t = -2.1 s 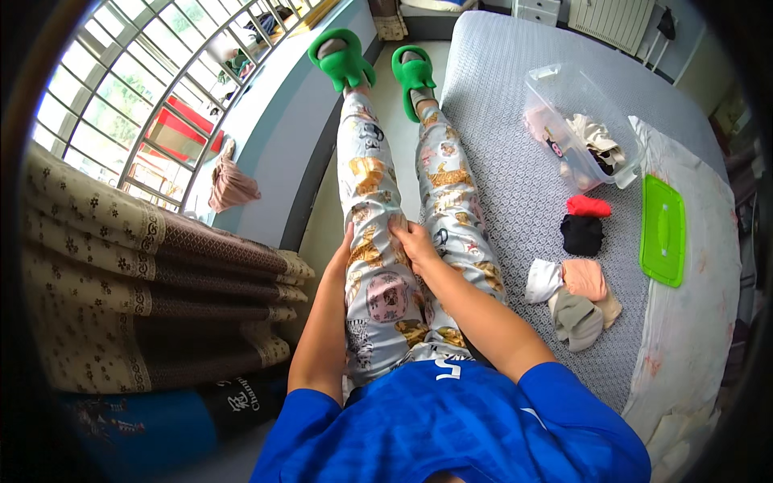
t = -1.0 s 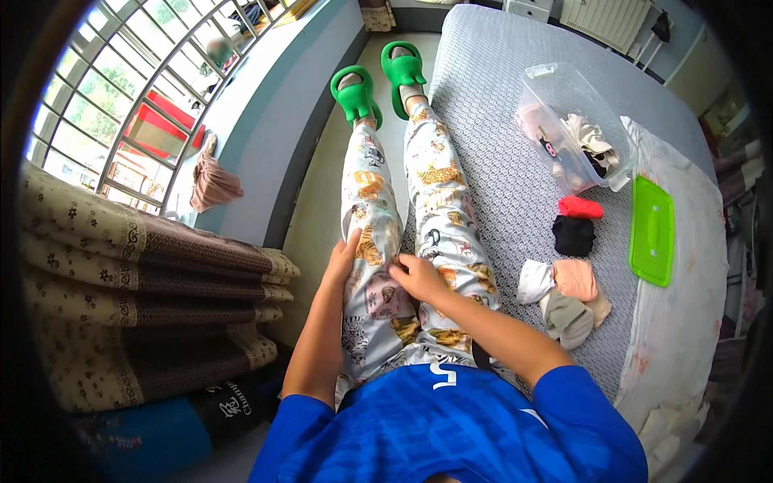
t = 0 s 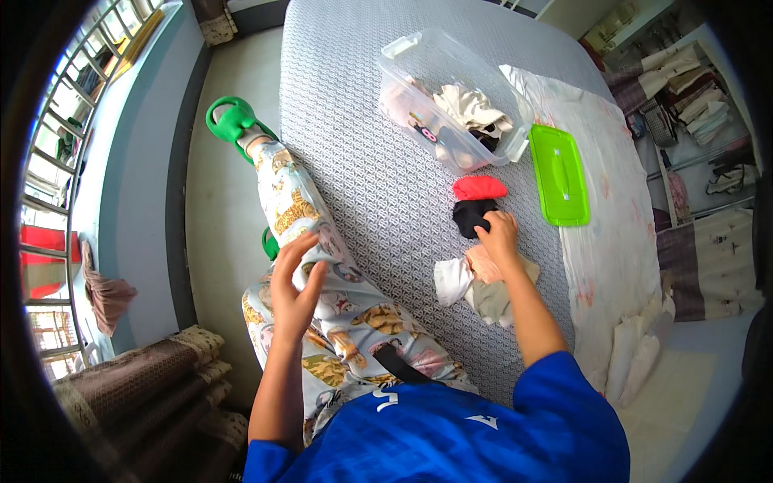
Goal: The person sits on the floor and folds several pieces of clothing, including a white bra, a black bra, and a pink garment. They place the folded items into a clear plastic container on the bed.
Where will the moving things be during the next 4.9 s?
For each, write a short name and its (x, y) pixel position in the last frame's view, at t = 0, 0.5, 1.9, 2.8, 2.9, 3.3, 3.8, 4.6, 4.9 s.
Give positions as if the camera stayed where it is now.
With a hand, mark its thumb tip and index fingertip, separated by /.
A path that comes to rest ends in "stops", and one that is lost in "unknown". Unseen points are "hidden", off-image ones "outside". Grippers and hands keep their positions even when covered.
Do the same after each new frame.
black underwear: (473, 217) (410, 257) (336, 279) (328, 259) (330, 248) (407, 131) (378, 210) (381, 207) (386, 207)
left hand: (322, 265)/(317, 242) (384, 247)/(382, 238) (298, 309)/(292, 306) (221, 294)/(228, 281) (213, 268)/(216, 259) (254, 77)/(253, 72) (292, 196)/(284, 171) (376, 278)/(379, 261) (380, 283)/(385, 267)
right hand: (476, 230)/(483, 217) (419, 239)/(430, 229) (372, 271)/(370, 257) (471, 195)/(471, 176) (482, 188)/(481, 168) (563, 146)/(566, 126) (392, 310)/(378, 282) (436, 203)/(433, 195) (451, 201)/(443, 192)

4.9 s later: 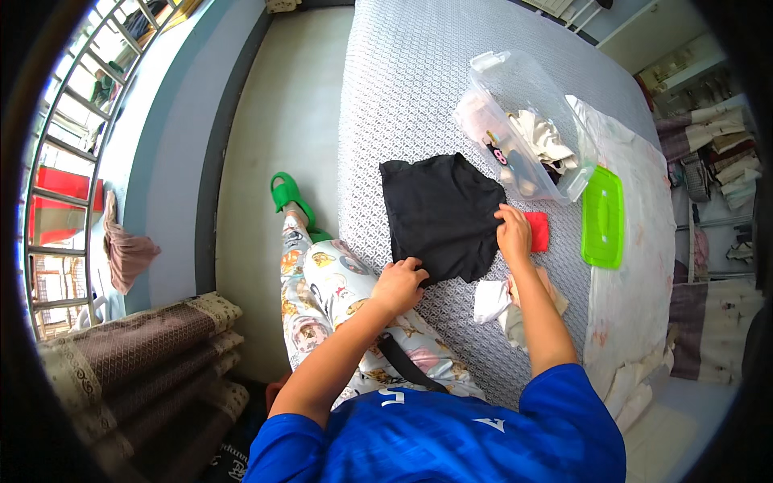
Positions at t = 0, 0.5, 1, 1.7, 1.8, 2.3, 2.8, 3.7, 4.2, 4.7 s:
black underwear: (441, 217) (438, 217) (445, 213) (442, 209) (443, 208) (437, 199) (434, 217) stops
left hand: (420, 291)/(427, 275) (414, 287)/(418, 273) (413, 277)/(416, 270) (406, 258)/(404, 256) (401, 249)/(402, 249) (396, 225)/(380, 212) (374, 240)/(365, 237) (379, 183)/(377, 163) (372, 179)/(374, 176) (397, 233)/(399, 225)
right hand: (502, 224)/(497, 214) (498, 220)/(493, 215) (482, 263)/(475, 243) (490, 247)/(493, 226) (499, 245)/(500, 230) (494, 210)/(502, 205) (492, 256)/(495, 256) (478, 190)/(482, 180) (469, 191)/(472, 182) (438, 232)/(440, 226)

